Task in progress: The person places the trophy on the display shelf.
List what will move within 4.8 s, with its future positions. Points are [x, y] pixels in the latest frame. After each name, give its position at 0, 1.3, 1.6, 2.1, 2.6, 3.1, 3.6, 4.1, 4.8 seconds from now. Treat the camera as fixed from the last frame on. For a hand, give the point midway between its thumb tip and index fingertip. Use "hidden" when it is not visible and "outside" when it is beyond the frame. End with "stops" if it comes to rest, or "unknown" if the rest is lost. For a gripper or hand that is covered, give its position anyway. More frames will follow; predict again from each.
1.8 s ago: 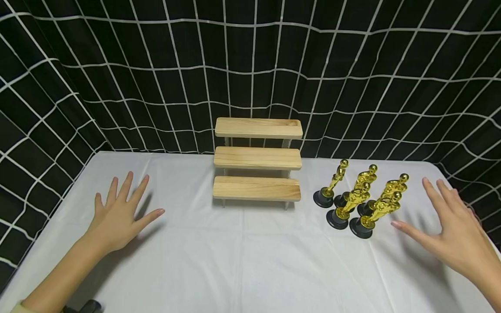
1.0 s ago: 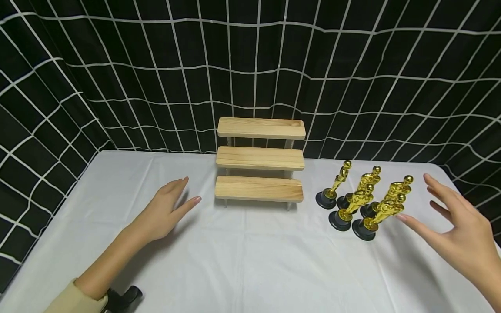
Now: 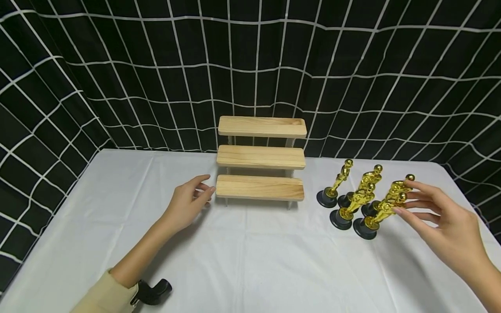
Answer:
gold statuette trophy with black base: [381, 214] [383, 216] [383, 217] [375, 217] [364, 214] [352, 205] [343, 194] [335, 179] [318, 155]
right hand: [396, 194] [395, 200] [395, 201] [388, 202] [377, 197] [365, 187] [360, 177] [351, 162] [333, 138]

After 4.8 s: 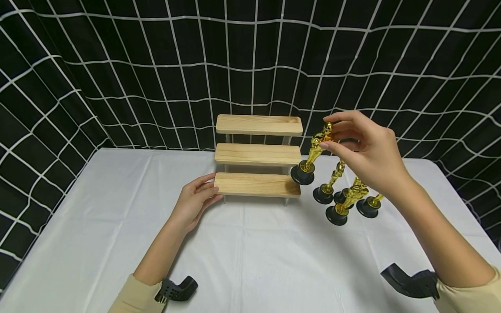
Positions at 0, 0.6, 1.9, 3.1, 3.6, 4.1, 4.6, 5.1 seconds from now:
gold statuette trophy with black base: [314, 152] [300, 135] [267, 99] [248, 93] stops
right hand: [328, 136] [314, 116] [282, 81] [259, 77] [256, 76] [261, 77] [266, 81] [269, 95]

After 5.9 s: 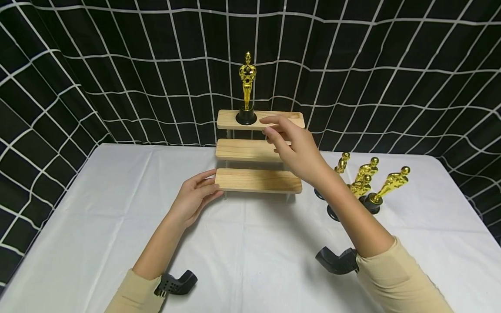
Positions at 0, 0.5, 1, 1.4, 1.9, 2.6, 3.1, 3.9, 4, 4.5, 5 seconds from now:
gold statuette trophy with black base: [357, 190] [357, 190] [357, 190] [357, 190] [357, 190] [357, 190] [357, 190] [350, 196] stops
right hand: [273, 128] [284, 137] [300, 145] [317, 152] [341, 155] [366, 158] [364, 168] [363, 179] stops

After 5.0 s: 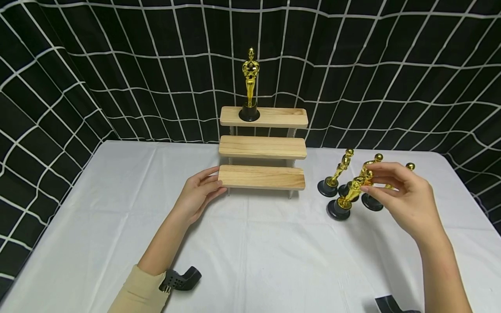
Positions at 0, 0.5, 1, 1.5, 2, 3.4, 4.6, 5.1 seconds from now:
gold statuette trophy with black base: [352, 193] [348, 194] [341, 195] [334, 192] [330, 182] [322, 141] [307, 106] [302, 95]
right hand: [365, 177] [364, 178] [357, 179] [349, 176] [344, 166] [336, 124] [322, 86] [316, 75]

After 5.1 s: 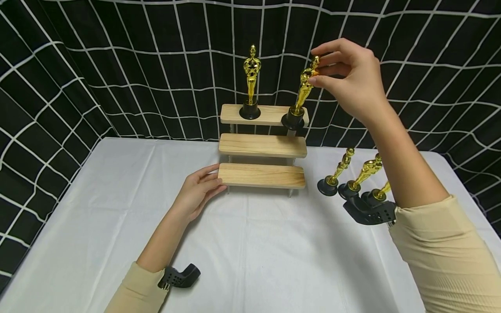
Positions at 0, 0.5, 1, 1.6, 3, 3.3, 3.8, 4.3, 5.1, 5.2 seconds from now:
gold statuette trophy with black base: [304, 93] [296, 85] [291, 84] stops
right hand: [318, 74] [309, 67] [302, 66] [304, 64] [324, 101] [330, 107] [338, 118] [348, 129] [348, 148] [346, 150]

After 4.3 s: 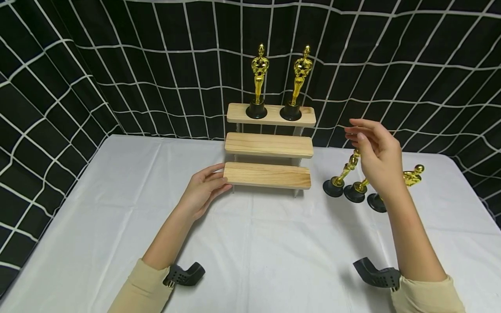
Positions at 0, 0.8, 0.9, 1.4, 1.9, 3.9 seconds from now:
gold statuette trophy with black base: [345, 172] [345, 172] [344, 172] [337, 174] [335, 176] [330, 164]
right hand: [356, 130] [355, 149] [353, 151] [347, 155] [346, 159] [346, 150]

